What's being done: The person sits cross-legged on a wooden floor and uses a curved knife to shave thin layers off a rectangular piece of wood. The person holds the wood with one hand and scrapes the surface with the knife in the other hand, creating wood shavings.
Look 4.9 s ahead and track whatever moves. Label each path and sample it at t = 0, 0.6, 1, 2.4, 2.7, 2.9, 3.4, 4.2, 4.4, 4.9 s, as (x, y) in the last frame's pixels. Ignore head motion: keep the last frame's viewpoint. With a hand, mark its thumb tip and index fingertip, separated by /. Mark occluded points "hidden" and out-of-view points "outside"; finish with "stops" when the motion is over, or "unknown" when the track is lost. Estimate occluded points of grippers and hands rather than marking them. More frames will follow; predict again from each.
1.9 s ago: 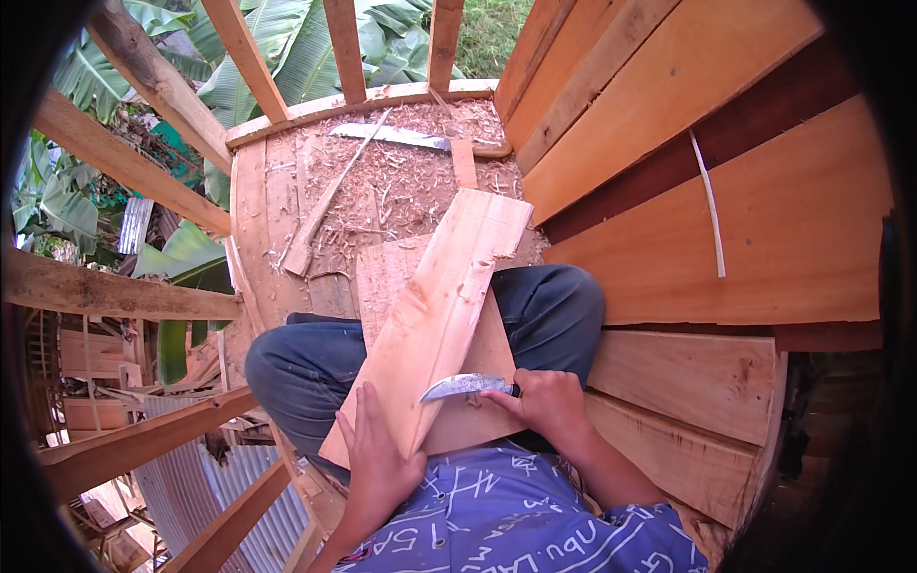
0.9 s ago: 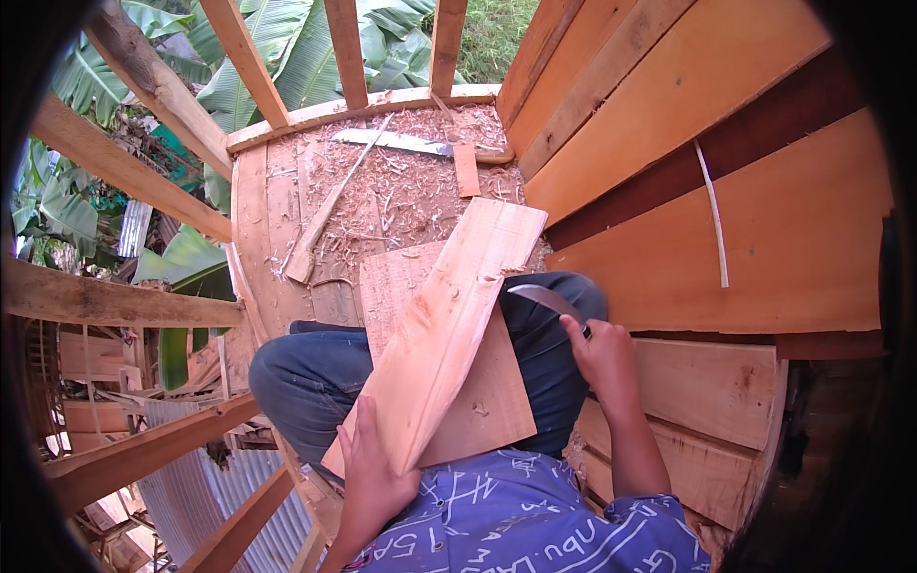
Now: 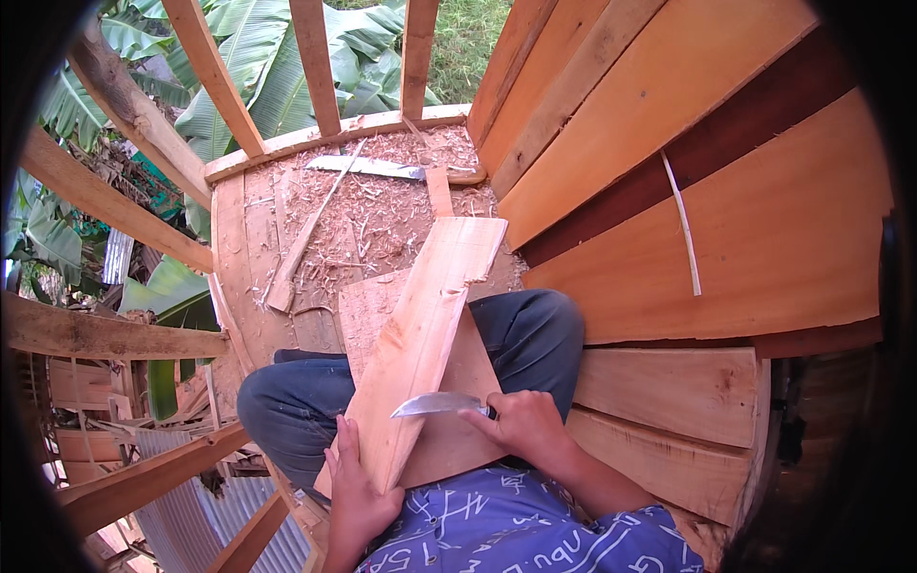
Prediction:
curved knife: (458, 403) (455, 386) (474, 353) (463, 370) (468, 350) (465, 373) (504, 313) (476, 337) (466, 346) (491, 318)
right hand: (473, 401)/(509, 402) (465, 389)/(504, 392) (473, 378)/(507, 378) (513, 375)/(498, 345) (517, 368)/(503, 342) (513, 383)/(499, 353) (526, 368)/(518, 349) (515, 359)/(515, 341) (501, 382)/(501, 361) (504, 361)/(498, 365)

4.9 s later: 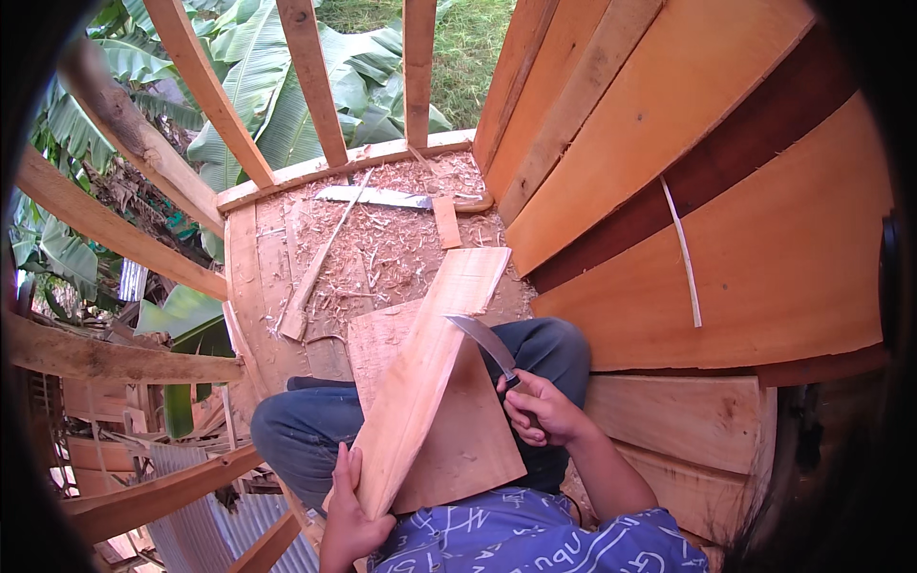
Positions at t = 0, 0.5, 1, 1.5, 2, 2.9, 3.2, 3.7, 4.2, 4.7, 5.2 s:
curved knife: (494, 350) (482, 346) (505, 332) (479, 341) (483, 344) (468, 413) (444, 426) (442, 416) (453, 389) (494, 328) (443, 390)
right hand: (507, 392)/(501, 395) (493, 384)/(491, 397) (498, 380)/(499, 378) (487, 380)/(487, 391) (484, 387)/(490, 382) (473, 434)/(488, 431) (448, 439)/(477, 435) (444, 427)/(481, 426) (455, 403)/(487, 405) (492, 349)/(517, 366) (447, 404)/(480, 405)

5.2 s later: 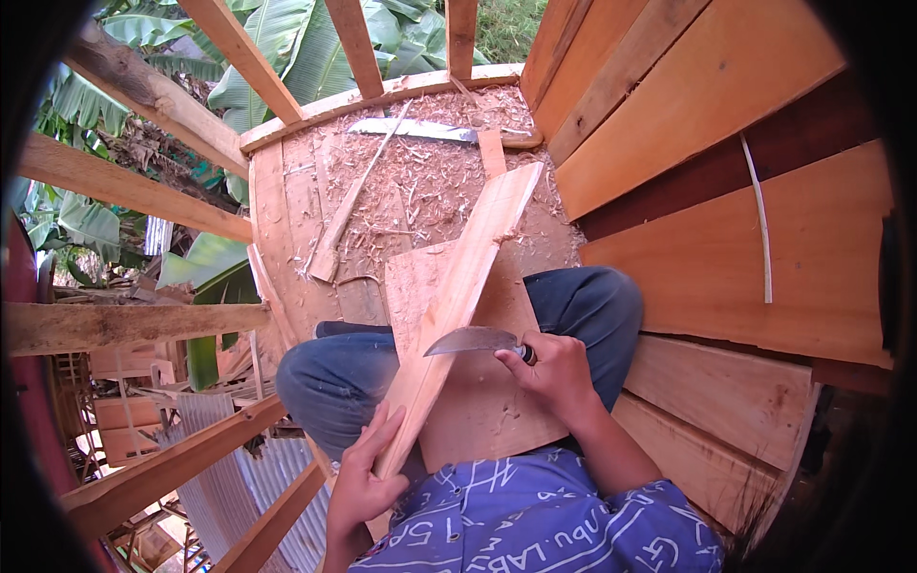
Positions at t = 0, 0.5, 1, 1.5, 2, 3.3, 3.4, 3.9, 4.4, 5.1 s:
curved knife: (489, 340) (540, 282) (509, 307) (488, 342) (522, 299) (610, 279) (585, 309) (559, 322) (459, 334) (506, 244)
long notched wooden plank: (457, 305) (457, 310) (452, 311) (452, 308) (457, 310) (469, 317) (469, 318) (468, 316) (438, 293) (434, 294)
left hand: (397, 482)/(397, 413) (402, 481)/(401, 414) (404, 480)/(403, 412) (401, 482)/(400, 413) (401, 485)/(401, 415) (425, 488)/(422, 423) (428, 486)/(425, 423) (422, 487)/(420, 423) (374, 480)/(381, 409) (371, 480)/(378, 410)
right hand: (493, 357)/(526, 358) (539, 302)/(564, 320) (518, 315)/(541, 331) (492, 359)/(523, 361) (521, 318)/(547, 333) (605, 296)/(628, 322) (584, 326)/(611, 347) (562, 341)/(591, 355) (462, 346)/(500, 343) (506, 262)/(533, 281)

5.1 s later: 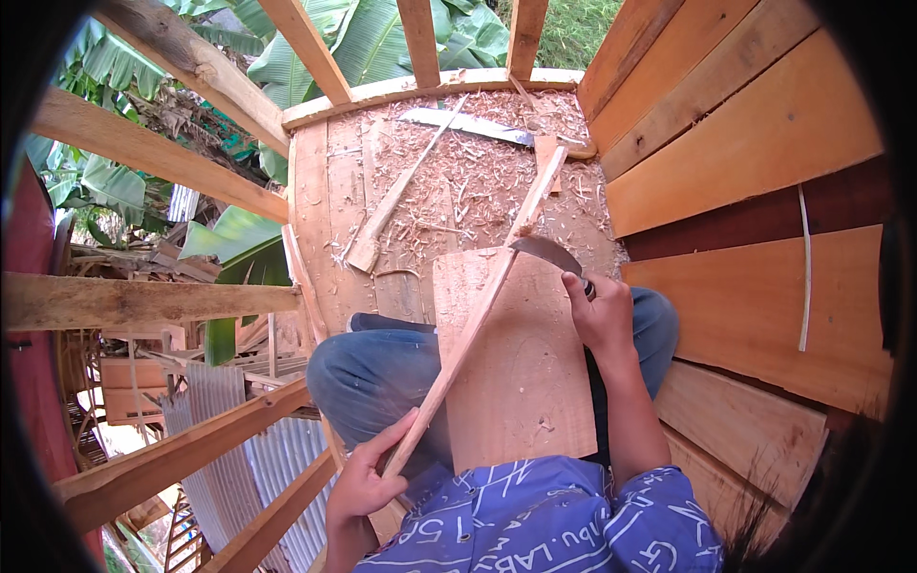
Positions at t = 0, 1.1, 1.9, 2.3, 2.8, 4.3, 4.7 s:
curved knife: (560, 258) (582, 303) (500, 393) (587, 331) (592, 312) (545, 334) (495, 395)
long notched wooden plank: (483, 301) (486, 306) (485, 306) (490, 310) (495, 315) (490, 312) (484, 303)
left hand: (398, 482)/(412, 413) (427, 483)/(430, 415) (442, 479)/(440, 417) (442, 482)/(442, 416) (449, 486)/(449, 421) (443, 486)/(445, 418) (428, 482)/(432, 418)
right hand: (559, 276)/(581, 297) (579, 326)/(606, 343) (508, 404)/(553, 399) (587, 348)/(614, 362) (598, 336)/(623, 353) (561, 338)/(597, 352) (508, 401)/(548, 394)

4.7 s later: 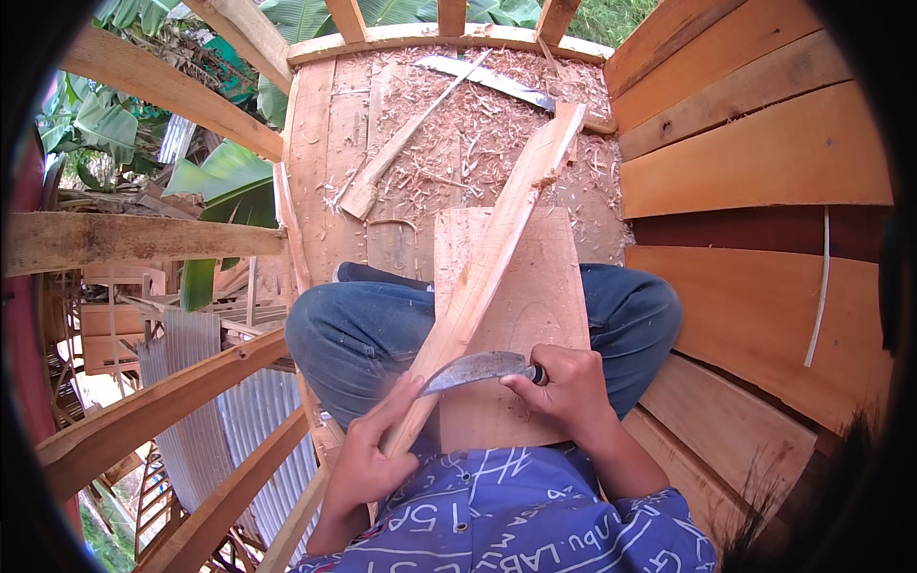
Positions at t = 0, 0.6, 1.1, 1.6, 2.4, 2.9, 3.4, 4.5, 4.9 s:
curved knife: (493, 365) (507, 321) (595, 177) (553, 205) (596, 219) (668, 247) (610, 259) (573, 323) (563, 352)
long notched wooden plank: (491, 264) (484, 261) (467, 251) (388, 276) (341, 300) (281, 362) (392, 361) (577, 287) (585, 279)
wide rectangular wooden board: (513, 321) (513, 321) (513, 321) (511, 292) (510, 366) (532, 382) (512, 382) (509, 334) (509, 334)
left hand: (412, 456)/(422, 385) (413, 453)/(419, 379) (391, 454)/(399, 376) (363, 436)/(360, 375) (330, 479)/(320, 414) (313, 521)/(288, 455) (363, 523)/(356, 453) (478, 461)/(499, 386) (487, 458)/(509, 384)
right hand: (506, 373)/(548, 370) (514, 329)/(565, 330) (579, 212)/(594, 231) (527, 223)/(551, 208) (573, 261)/(572, 218) (639, 254)/(623, 242) (591, 298)/(606, 295) (577, 350)/(598, 356) (589, 357)/(619, 371)

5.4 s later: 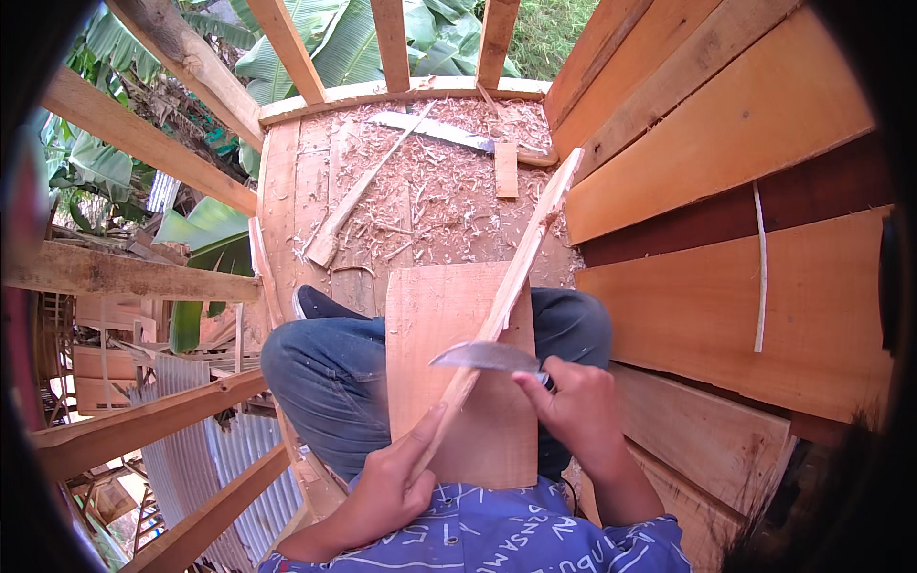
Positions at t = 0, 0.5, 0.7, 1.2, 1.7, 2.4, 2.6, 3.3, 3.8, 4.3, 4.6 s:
curved knife: (502, 358) (521, 367) (483, 393) (508, 401) (506, 404) (558, 335) (481, 387) (483, 363) (496, 319) (492, 323) (499, 293)
long notched wooden plank: (504, 301) (492, 296) (492, 298) (502, 307) (500, 303) (486, 303) (487, 302) (478, 298) (469, 292) stops
left hand: (425, 472)/(438, 403) (420, 471)/(427, 405) (430, 472)/(436, 406) (443, 474)/(440, 427) (434, 473)/(426, 432) (424, 469)/(417, 437) stops
right hand: (522, 365)/(559, 380) (523, 386)/(554, 402) (495, 408)/(532, 413) (525, 407)/(567, 416) (516, 407)/(558, 411) (547, 356)/(577, 372) (487, 395)/(532, 395) (497, 362)/(532, 372) (509, 317)/(541, 337) (492, 339)/(528, 351) (505, 306)/(532, 323)

